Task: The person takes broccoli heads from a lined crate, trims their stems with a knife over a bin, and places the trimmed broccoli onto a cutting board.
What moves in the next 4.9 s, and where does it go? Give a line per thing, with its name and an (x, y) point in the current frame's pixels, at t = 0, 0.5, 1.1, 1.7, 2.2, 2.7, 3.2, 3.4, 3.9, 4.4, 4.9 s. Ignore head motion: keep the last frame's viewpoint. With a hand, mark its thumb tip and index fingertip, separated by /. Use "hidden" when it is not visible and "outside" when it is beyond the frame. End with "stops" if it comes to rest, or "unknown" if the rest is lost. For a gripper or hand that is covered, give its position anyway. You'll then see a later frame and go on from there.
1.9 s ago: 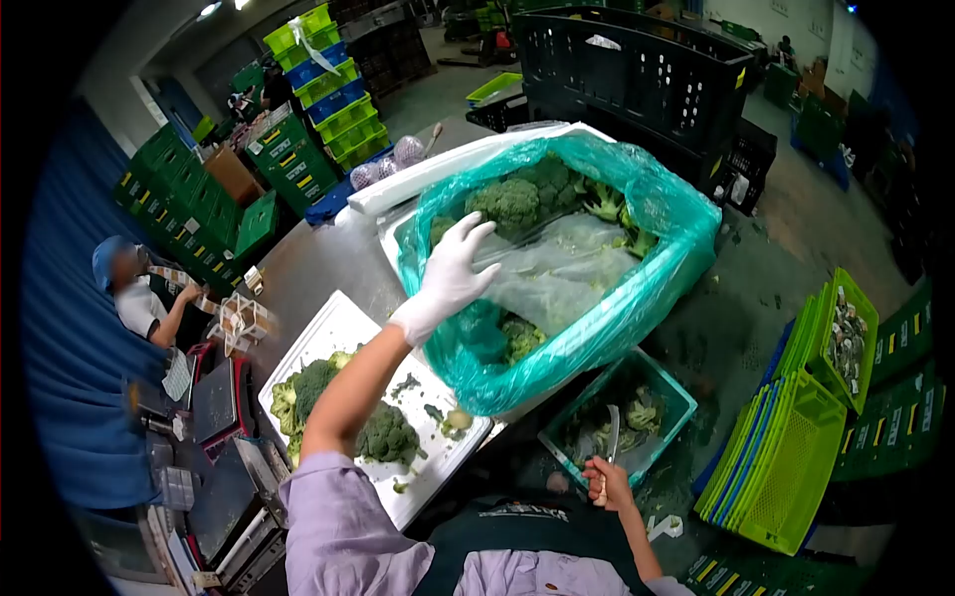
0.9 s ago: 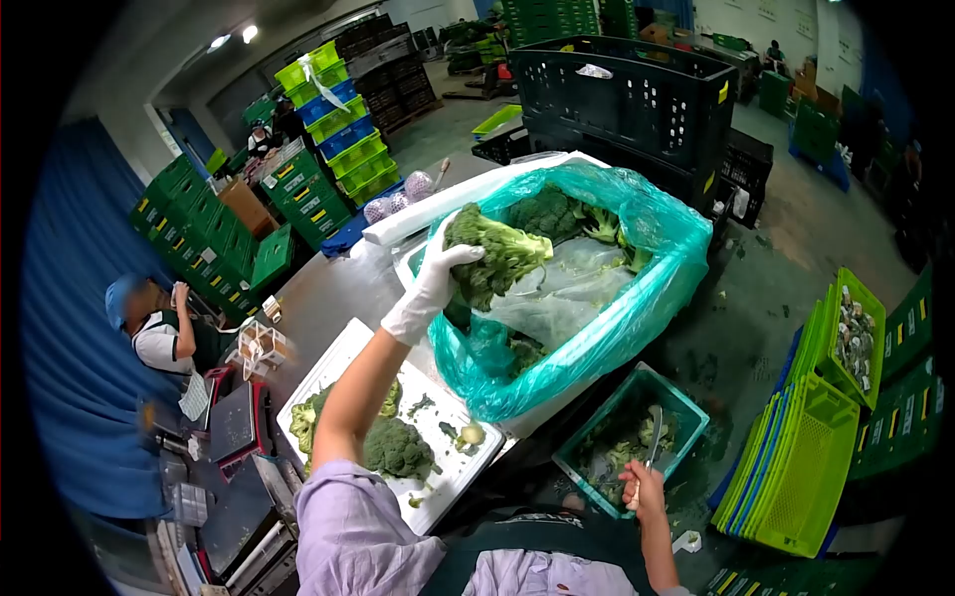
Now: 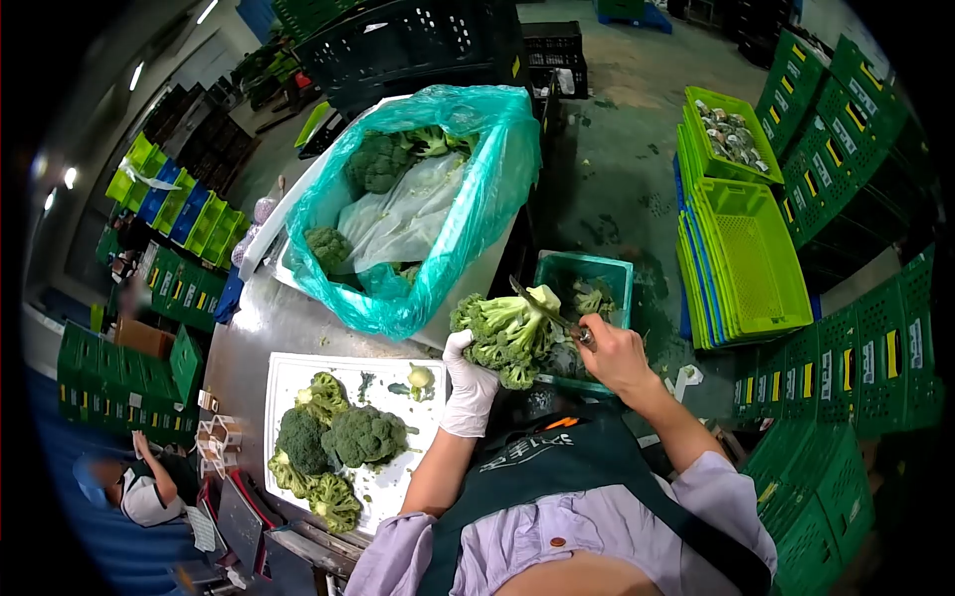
curved knife: (555, 316) (578, 321) (598, 326) (580, 331) (510, 349) (490, 363) (500, 367) (511, 354) (552, 326) (537, 323) (590, 351)
broccoli head: (507, 331) (472, 321) (494, 323) (468, 365) (338, 468) (356, 487) stops
small leafy broccoli head: (328, 247) (328, 247) (328, 247) (328, 247) (328, 247) (328, 247) (328, 247) (328, 247) (317, 232) (299, 207) (500, 322)
left hand: (467, 332)/(487, 303) (427, 329)/(447, 295) (456, 319)/(494, 300) (417, 377)/(440, 356) (355, 488)/(303, 495) (375, 528)/(357, 518) (295, 443)/(280, 436) (290, 326)/(278, 312) (334, 242)/(331, 233) (308, 225)/(271, 203) (501, 343)/(471, 302)
right hand: (580, 339)/(583, 324) (643, 401)/(652, 401) (599, 355)/(612, 358) (583, 357)/(592, 357) (521, 374)/(534, 372) (506, 386)/(516, 380) (514, 385)/(523, 378) (523, 374)/(535, 367) (563, 357)/(573, 354) (550, 348)/(561, 342) (591, 354)/(599, 348)

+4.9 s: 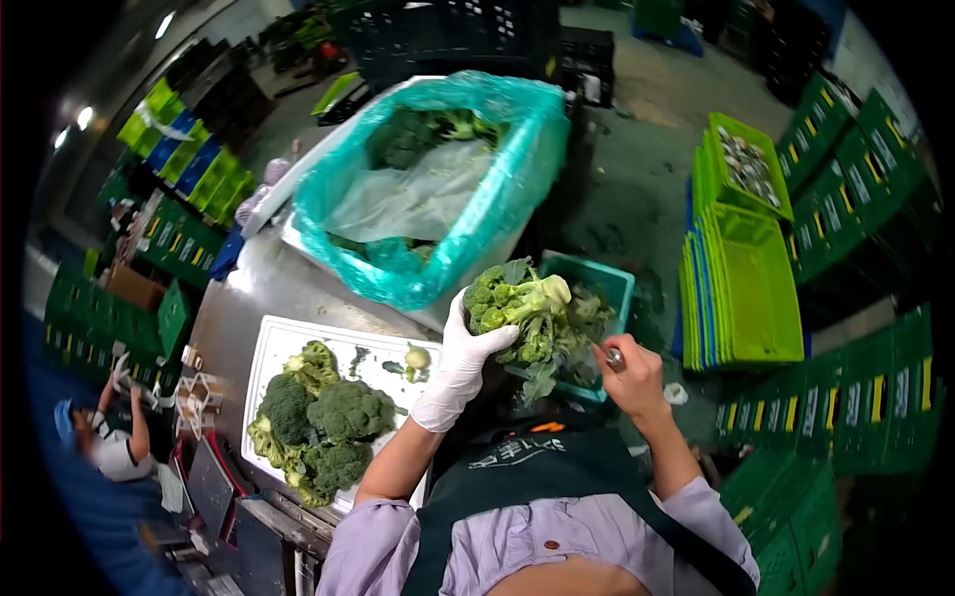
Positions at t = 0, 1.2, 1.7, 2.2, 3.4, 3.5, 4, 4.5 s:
curved knife: (600, 349) (569, 360) (563, 352) (595, 358) (586, 316) (581, 318) (570, 362) (565, 361)
small leafy broccoli head: (516, 308) (504, 321) (506, 327) (505, 336) (540, 349) (536, 349) (510, 352) (508, 355)
left hand: (517, 329)/(489, 286) (512, 351)/(474, 297) (513, 357)/(478, 298) (510, 361)/(482, 307) (546, 391)/(515, 318) (550, 389)/(512, 315) (498, 375)/(492, 319) (503, 369)/(495, 326)
right hand: (600, 352)/(609, 347) (600, 367)/(607, 366) (610, 351)/(611, 354) (604, 363)/(614, 355) (565, 344)/(566, 347) (562, 346)/(563, 350) (593, 377)/(600, 360) (612, 359)/(610, 353)

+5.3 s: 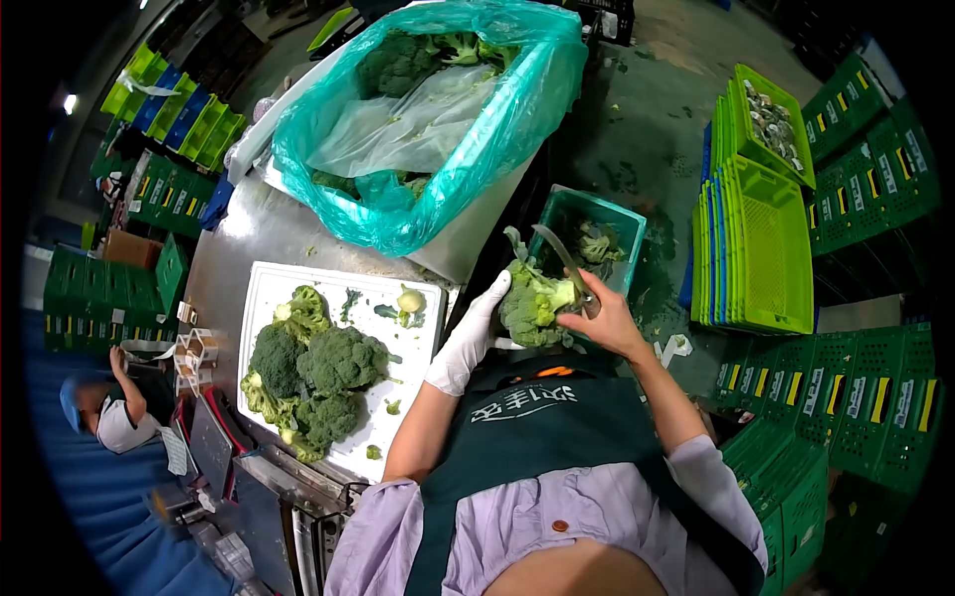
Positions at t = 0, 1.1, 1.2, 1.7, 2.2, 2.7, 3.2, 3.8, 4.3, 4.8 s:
curved knife: (569, 267) (578, 283) (586, 301) (572, 297) (566, 312) (610, 292) (535, 300) (580, 257) (580, 243) (546, 246)
small leafy broccoli head: (536, 304) (507, 305) (506, 306) (516, 309) (496, 314) (513, 326) (521, 334) (516, 303) (534, 305) (472, 321)
left hand: (504, 273)/(524, 280) (487, 336)/(495, 282) (485, 336)/(490, 282) (489, 334)/(504, 294) (458, 327)/(474, 288) (486, 344)/(506, 289) (498, 346)/(523, 290) (491, 313)/(497, 287) (510, 323)/(506, 299) (435, 333)/(450, 308)
right hand: (562, 315)/(574, 274) (579, 317)/(598, 312) (602, 316)/(615, 311) (592, 300)/(607, 301) (606, 310)/(625, 309) (636, 294)/(637, 285) (553, 320)/(560, 291) (565, 306)/(570, 282) (566, 281)/(569, 302) (545, 295)/(540, 307)

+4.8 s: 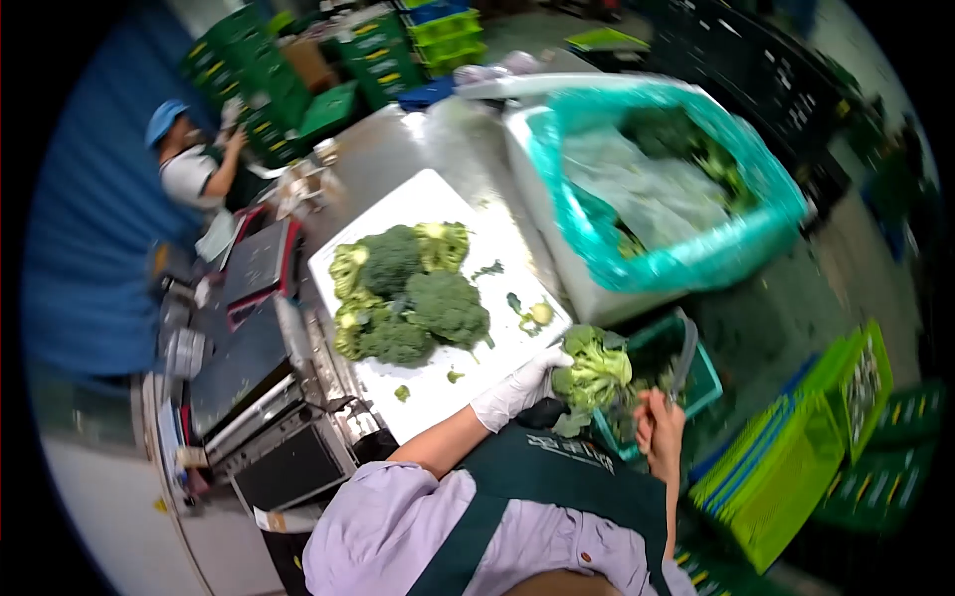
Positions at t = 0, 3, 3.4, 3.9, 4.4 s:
curved knife: (683, 361) hidden (733, 193) (773, 186) (770, 197)
small leafy broccoli head: (592, 370) (388, 210) stops

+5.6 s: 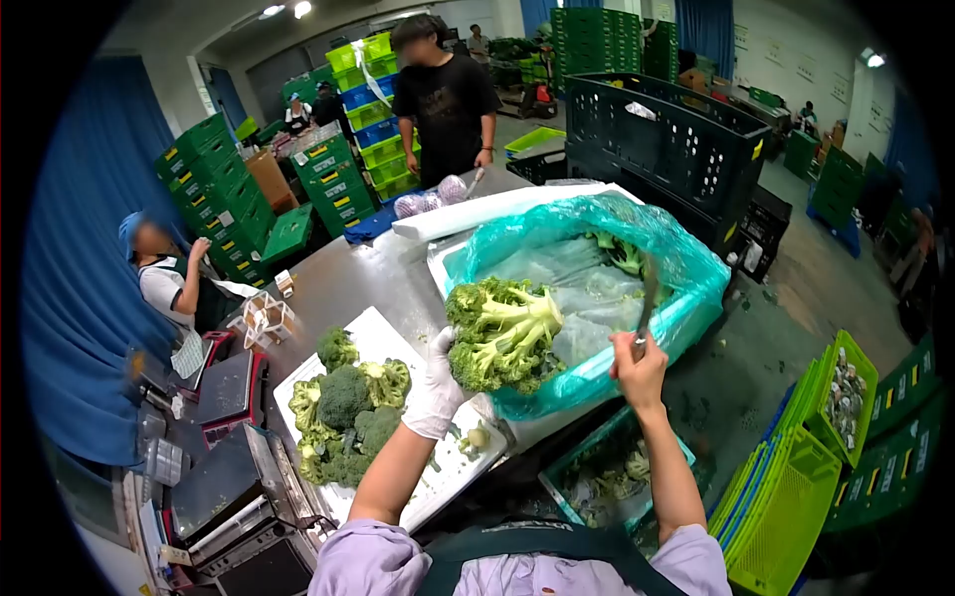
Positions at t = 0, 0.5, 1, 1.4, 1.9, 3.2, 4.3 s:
curved knife: (646, 305) (535, 441) (455, 473) (502, 490) (588, 516) (615, 509) (601, 520)
large broccoli head: (503, 334) (471, 418) (424, 462) (454, 471) (567, 486) (569, 472) (559, 490)
left hand: (456, 327)/(489, 314) (429, 430)/(441, 385) (389, 466)/(403, 446) (435, 485)/(430, 447) (546, 491)/(554, 453) (555, 454)/(573, 449) (562, 461)/(584, 465)
right hand: (618, 336)/(619, 345) (531, 467)/(546, 462) (465, 502)/(476, 498) (500, 516)/(514, 516) (591, 522)/(600, 523) (621, 532)/(633, 532) (600, 536)/(616, 532)

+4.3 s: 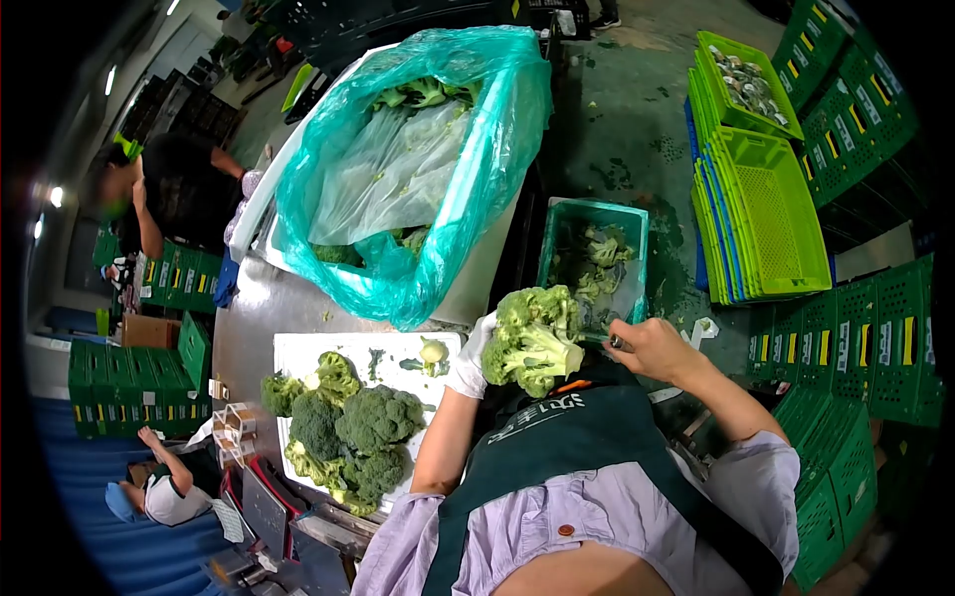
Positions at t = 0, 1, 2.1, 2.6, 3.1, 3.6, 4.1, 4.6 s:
curved knife: (597, 337) (590, 304) (618, 263) hidden hidden hidden hidden (641, 306)
large broccoli head: (533, 340) (527, 312) (574, 314) (609, 303) (592, 312) (589, 317) (584, 320) (572, 318)
left hand: (509, 312)/(535, 298) (501, 329)/(498, 280) (570, 345)/(545, 278) (548, 344)/(526, 287) (572, 337)/(544, 291) (562, 327)/(535, 300) (559, 319)/(548, 296) (530, 307)/(561, 300)
right hand: (610, 352)/(621, 337) (609, 340)/(621, 333) (601, 315)/(596, 286) (615, 297)/(596, 297) (611, 307)/(594, 321) (610, 315)/(603, 340) (609, 322)/(599, 353) (629, 316)/(625, 335)

